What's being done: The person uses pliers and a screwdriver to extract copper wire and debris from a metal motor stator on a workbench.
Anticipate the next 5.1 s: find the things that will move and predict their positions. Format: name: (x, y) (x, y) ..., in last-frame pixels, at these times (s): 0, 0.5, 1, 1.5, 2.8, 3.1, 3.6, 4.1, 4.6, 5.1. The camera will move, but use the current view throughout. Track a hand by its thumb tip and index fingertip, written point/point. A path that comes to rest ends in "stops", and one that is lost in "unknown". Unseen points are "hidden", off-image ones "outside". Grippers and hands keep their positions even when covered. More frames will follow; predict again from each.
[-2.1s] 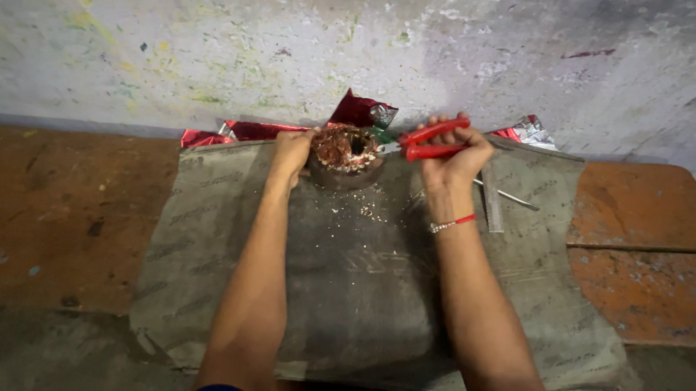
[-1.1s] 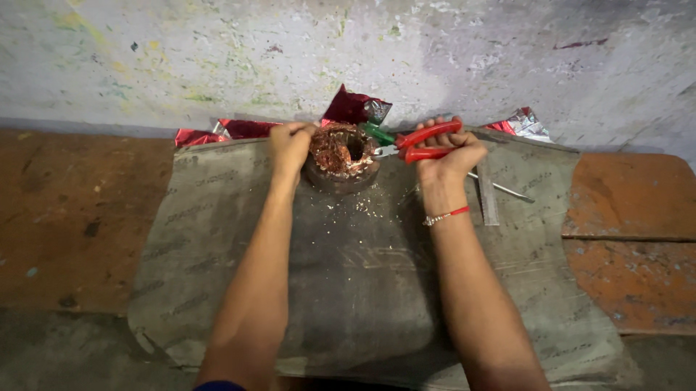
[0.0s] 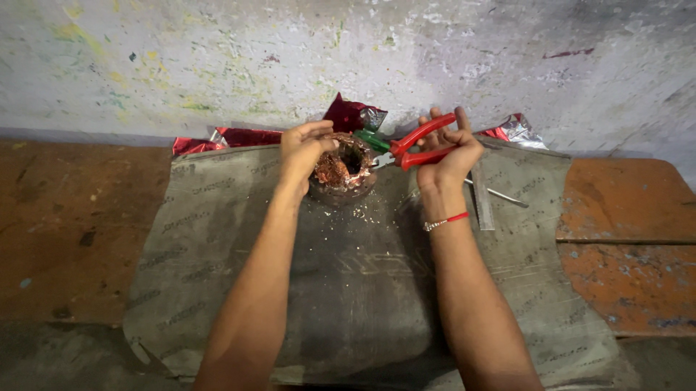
left hand: (334, 146)/(332, 123) (326, 141)/(325, 125) (319, 133)/(321, 125) stops
right hand: (453, 134)/(456, 106) (463, 128)/(465, 97) (462, 133)/(465, 107) (456, 136)/(459, 116) (446, 133)/(460, 107) (450, 136)/(458, 115) (453, 132)/(449, 114) (454, 131)/(451, 112) (458, 131)/(455, 124) (455, 137)/(454, 119)

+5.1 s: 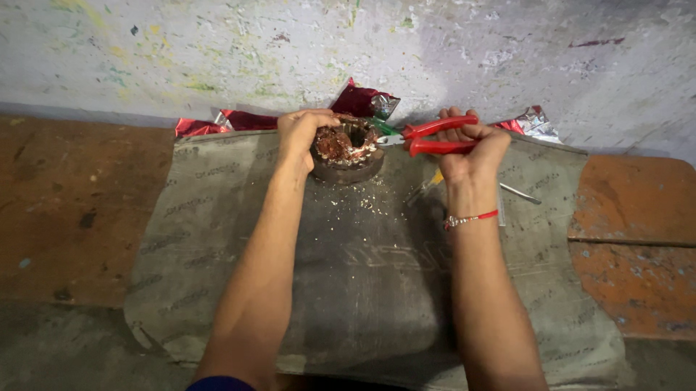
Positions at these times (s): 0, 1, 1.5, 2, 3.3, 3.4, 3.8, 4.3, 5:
right hand: (469, 129)/(468, 110) (478, 125)/(474, 125) (485, 115)/(477, 119) (495, 112)/(476, 120) (454, 117)/(466, 97) (457, 123)/(466, 99) (456, 122)/(457, 120) (469, 115)/(462, 109) (468, 123)/(465, 116)

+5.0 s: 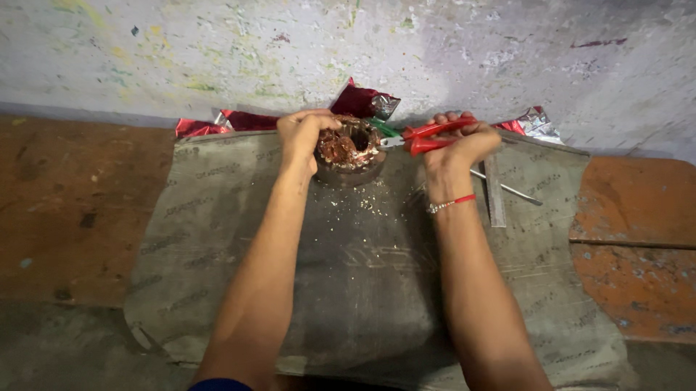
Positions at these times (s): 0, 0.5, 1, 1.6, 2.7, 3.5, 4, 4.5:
red-handled cutting pliers: (424, 137) (434, 134) (428, 134) (425, 136) (424, 140) (439, 175) (450, 201) (450, 201)
left hand: (331, 126)/(332, 116) (331, 125)/(331, 117) (331, 123)/(330, 115) (330, 124)/(330, 116) (326, 123)/(329, 118) (334, 127)/(334, 113) (334, 126)/(328, 105) (307, 91)/(307, 75)
right hand: (468, 124)/(465, 116) (479, 122)/(470, 100) (473, 126)/(469, 107) (468, 128)/(465, 106) (465, 134)/(470, 125) (446, 126)/(445, 116) (350, 198)/(352, 147) (333, 173)/(356, 157)

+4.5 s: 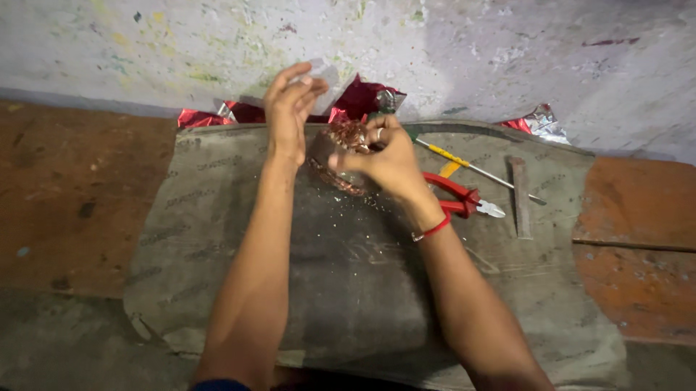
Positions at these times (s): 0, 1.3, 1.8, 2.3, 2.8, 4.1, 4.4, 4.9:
metal motor stator with copper windings: (341, 155) (327, 130) (326, 129) (321, 124) stops
flat metal blade: (520, 198) hidden hidden (413, 82) (315, 134) stops
left hand: (308, 82)/(309, 65) (295, 93)/(302, 83) (290, 99)/(299, 82) (282, 91)/(288, 83) (284, 91)/(288, 84) (292, 90)/(291, 85) stops
right hand: (334, 166)/(358, 150) (492, 147)/(509, 144) (509, 136)/(507, 127) (448, 86)/(463, 91) (331, 154)/(344, 156) (351, 184)/(337, 132) stops

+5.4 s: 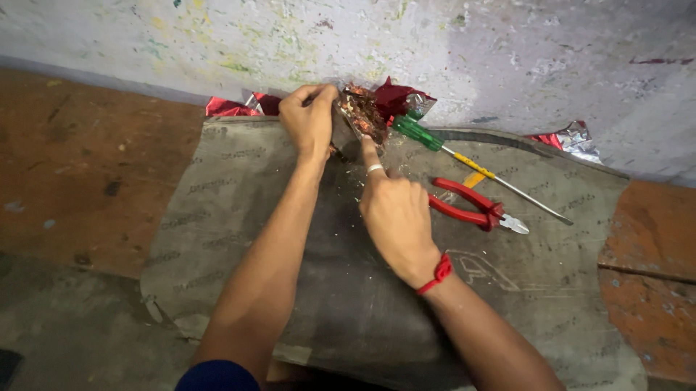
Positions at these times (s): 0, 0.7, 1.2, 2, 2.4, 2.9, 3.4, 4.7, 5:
metal motor stator with copper windings: (358, 123) (358, 124) (357, 122) (354, 124) (362, 127) (367, 128) (363, 128) (386, 144) (389, 152)
flat metal blade: (357, 133) (357, 129) (356, 132) (357, 132) (377, 139) (384, 141) (507, 132) hidden hidden
left hand: (328, 87)/(327, 85) (326, 88)/(329, 86) (326, 88)/(332, 85) (322, 90)/(328, 88) (331, 93)/(333, 90) (335, 95)/(335, 92) (331, 97)/(332, 95) (364, 98)/(354, 78) (375, 105)/(371, 76)
right hand: (379, 186)/(371, 139) (383, 183)/(373, 138) (379, 183)/(371, 138) (384, 174)/(371, 141) (409, 166)/(398, 142) (420, 164)/(405, 140) (505, 130)/(509, 140) (406, 168)/(411, 121) (452, 219)/(460, 185)

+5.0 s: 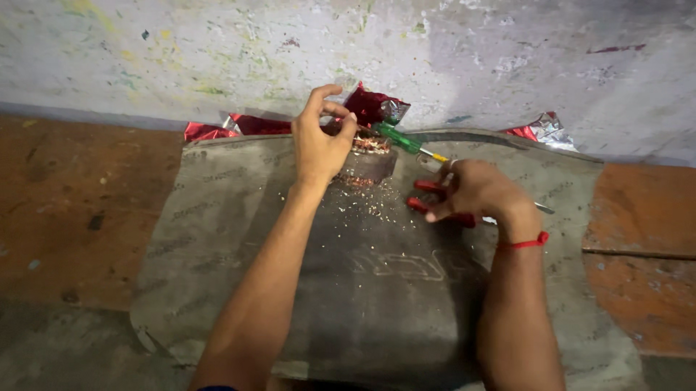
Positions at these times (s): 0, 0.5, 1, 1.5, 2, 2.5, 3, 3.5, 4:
red-handled cutting pliers: (451, 209) (444, 209) (431, 163) (427, 173) (460, 157) (449, 140) (441, 143) (440, 149) (444, 154)
left hand: (348, 116)/(341, 88) (328, 127)/(350, 96) (341, 125)/(351, 107) (366, 141)/(374, 117) (394, 158)/(386, 109) (380, 153)/(372, 118) (381, 155)/(374, 121) (384, 158)/(375, 123) (388, 162)/(381, 129)
right hand: (435, 219)/(439, 185) (423, 221)/(422, 193) (465, 124)/(452, 121) (442, 147)/(443, 122) (489, 141)/(502, 109) (493, 135)/(499, 104) (482, 139)/(490, 117) (481, 139)/(483, 143) (484, 145)/(490, 137)

